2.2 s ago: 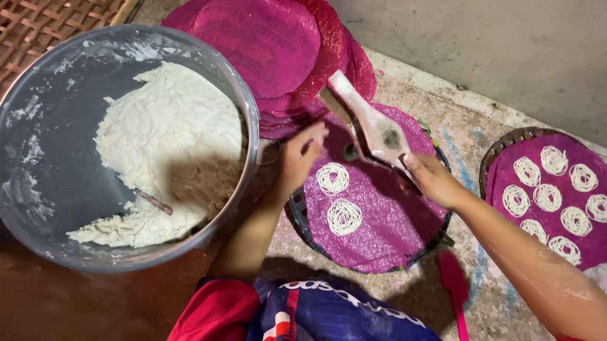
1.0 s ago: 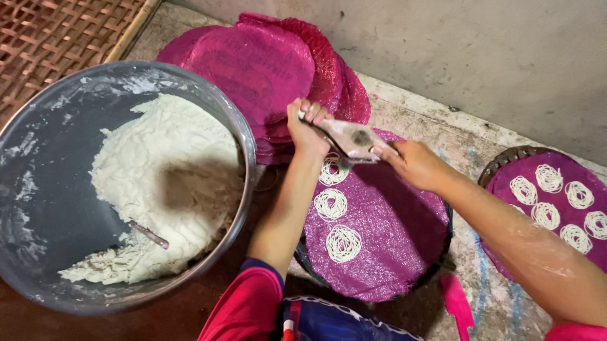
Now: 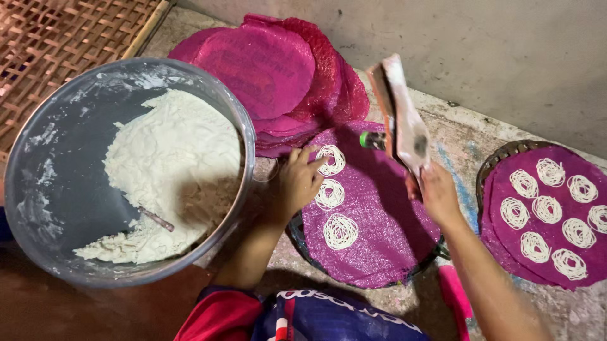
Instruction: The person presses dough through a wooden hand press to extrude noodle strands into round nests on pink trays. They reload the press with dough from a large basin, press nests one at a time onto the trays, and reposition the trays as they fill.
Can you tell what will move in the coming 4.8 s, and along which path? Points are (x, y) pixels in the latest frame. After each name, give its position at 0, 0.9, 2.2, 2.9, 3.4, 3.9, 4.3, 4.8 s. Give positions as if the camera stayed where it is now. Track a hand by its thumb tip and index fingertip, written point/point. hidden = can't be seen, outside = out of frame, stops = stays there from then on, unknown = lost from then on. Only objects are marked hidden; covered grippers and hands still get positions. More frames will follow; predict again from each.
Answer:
wooden noodle press: (403, 133) (268, 280) (44, 195) (31, 210) (4, 196) (63, 193) (58, 198) (47, 190)
dough-covered metal spoon: (156, 219) (156, 219) (141, 203) (170, 220) (142, 241) (84, 176) (35, 193) (65, 176)
left hand: (320, 172)/(329, 155) (297, 314)/(323, 282) (73, 194)/(40, 175) (63, 207)/(42, 197) (36, 192)/(8, 185) (95, 209)/(61, 172) (76, 204)/(60, 176) (73, 195)/(57, 170)
right hand: (429, 164)/(408, 175) (338, 325)/(348, 274) (164, 219)/(167, 213) (181, 229)/(185, 223) (153, 244)/(139, 235) (110, 181)/(103, 172) (91, 187)/(77, 179) (138, 168)/(123, 161)

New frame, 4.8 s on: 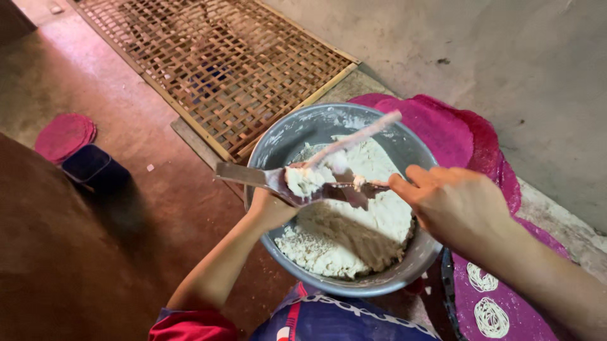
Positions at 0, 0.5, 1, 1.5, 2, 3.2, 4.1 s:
wooden noodle press: (296, 184) (298, 190) (305, 188) (290, 169) (297, 168) (499, 326) outside
dough-covered metal spoon: (358, 185) (352, 192) (348, 181) (366, 167) (352, 193) (325, 238) (325, 238)
round dark tray with pink mesh liner: (517, 289) (517, 289) (517, 289) (517, 289) (517, 289) (517, 289) (495, 285)
left hand: (314, 195)/(308, 171) (319, 202)/(320, 182) (314, 194)/(314, 160) (316, 175)/(300, 146) (308, 174)/(282, 127) outside/(511, 325) (443, 268)/(447, 235)
right hand: (427, 201)/(411, 191) (408, 201)/(392, 190) (420, 199)/(401, 184) (392, 194)/(377, 161) (356, 209)/(351, 189) outside outside

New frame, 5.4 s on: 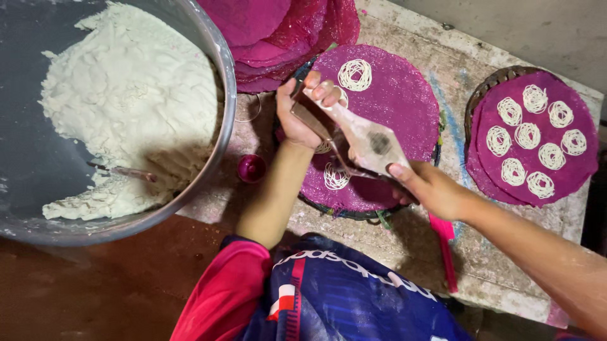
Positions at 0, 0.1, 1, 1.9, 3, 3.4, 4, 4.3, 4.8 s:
wooden noodle press: (365, 145) (360, 149) (407, 135) (484, 175) (371, 148) (370, 151) (376, 136) (390, 139) (372, 113)
white noodle nest: (336, 176) (336, 176) (341, 176) (237, 133) hidden hidden hidden hidden hidden
left hand: (292, 84)/(309, 91) (288, 89)/(305, 96) (343, 191)/(345, 158) (224, 149)/(223, 148) (289, 89)/(309, 103) (290, 95)/(309, 108) (333, 138)/(341, 137) (334, 120)/(348, 104) (302, 52)/(324, 72)
right hand: (398, 168)/(398, 190) (394, 173)/(396, 204) (439, 177)/(405, 179) (493, 231)/(447, 199) (400, 165)/(409, 185) (401, 166)/(408, 187) (405, 160)/(400, 152) (421, 160)/(411, 180) (401, 129)/(401, 148)

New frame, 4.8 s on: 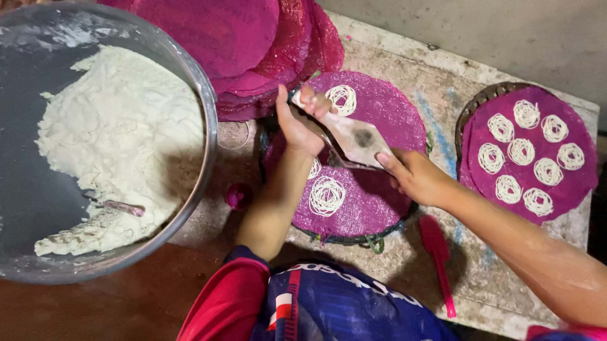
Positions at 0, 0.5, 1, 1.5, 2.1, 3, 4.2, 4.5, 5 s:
wooden noodle press: (353, 140) (361, 138) (370, 124) (401, 113) (366, 187) (14, 100) (17, 200) (96, 199) (56, 201)
left hand: (282, 85)/(303, 103) (289, 88)/(308, 102) (331, 98)/(357, 122) (321, 151)/(331, 129) (357, 257)/(369, 232) outside (12, 204)/(23, 171) (114, 218)/(133, 209) (89, 226)/(103, 215)
right hand: (382, 155)/(385, 172) (387, 151)/(399, 174) (400, 143)/(406, 156) (429, 139)/(413, 157) (371, 210)/(361, 246) (59, 112)/(113, 109) (116, 252)/(112, 222) (122, 131)/(86, 134) (77, 202)/(22, 232)

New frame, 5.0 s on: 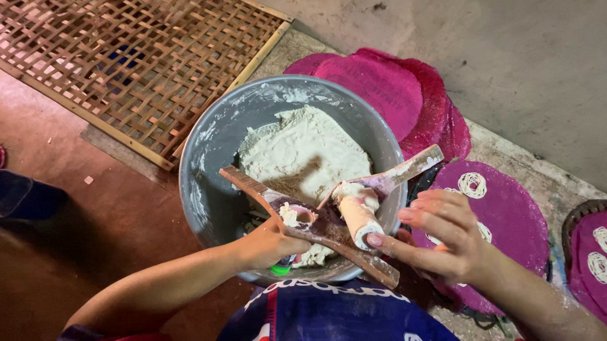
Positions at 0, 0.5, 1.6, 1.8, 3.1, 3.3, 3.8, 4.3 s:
wooden noodle press: (324, 220) (293, 216) (283, 236) (275, 217) (213, 196) (216, 195) (248, 211) (236, 191)
dough-covered metal spoon: hidden hidden hidden hidden (297, 258) (292, 259) (345, 214) (299, 196)
left hand: (307, 245)/(313, 238) (308, 220)/(300, 183) (290, 217)/(286, 186) (298, 213)/(281, 171) (235, 192)/(219, 175) (239, 192)/(221, 174) (264, 209)/(256, 179) (259, 202)/(253, 176)
right hand: (392, 228)/(378, 242) (453, 237)/(476, 227) (406, 209)/(404, 203) (376, 221)/(388, 190) (311, 262)/(307, 266) (318, 276)/(296, 262) (357, 217)/(345, 212) (377, 202)/(350, 185)

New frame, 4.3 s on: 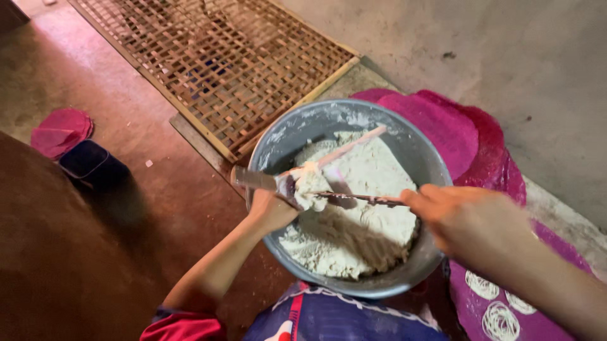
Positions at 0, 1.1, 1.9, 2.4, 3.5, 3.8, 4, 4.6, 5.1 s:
wooden noodle press: (294, 188) (296, 180) (319, 187) (310, 184) (285, 148) (431, 259) (479, 314) outside outside
dough-covered metal spoon: (358, 198) (365, 187) (347, 199) (347, 198) (313, 233) stops
left hand: (312, 202)/(312, 178) (313, 183)/(309, 152) (333, 200)/(333, 167) (317, 185)/(317, 158) (294, 172)/(293, 156) (400, 287)/(412, 261) (462, 323)/(457, 301) outside/(566, 316) (452, 278)/(449, 242)
right hand: (430, 220)/(405, 201) (430, 217)/(410, 197) (372, 208)/(364, 195) (387, 216)/(368, 195) (363, 209)/(350, 195) (530, 247)/(518, 181) outside outside outside

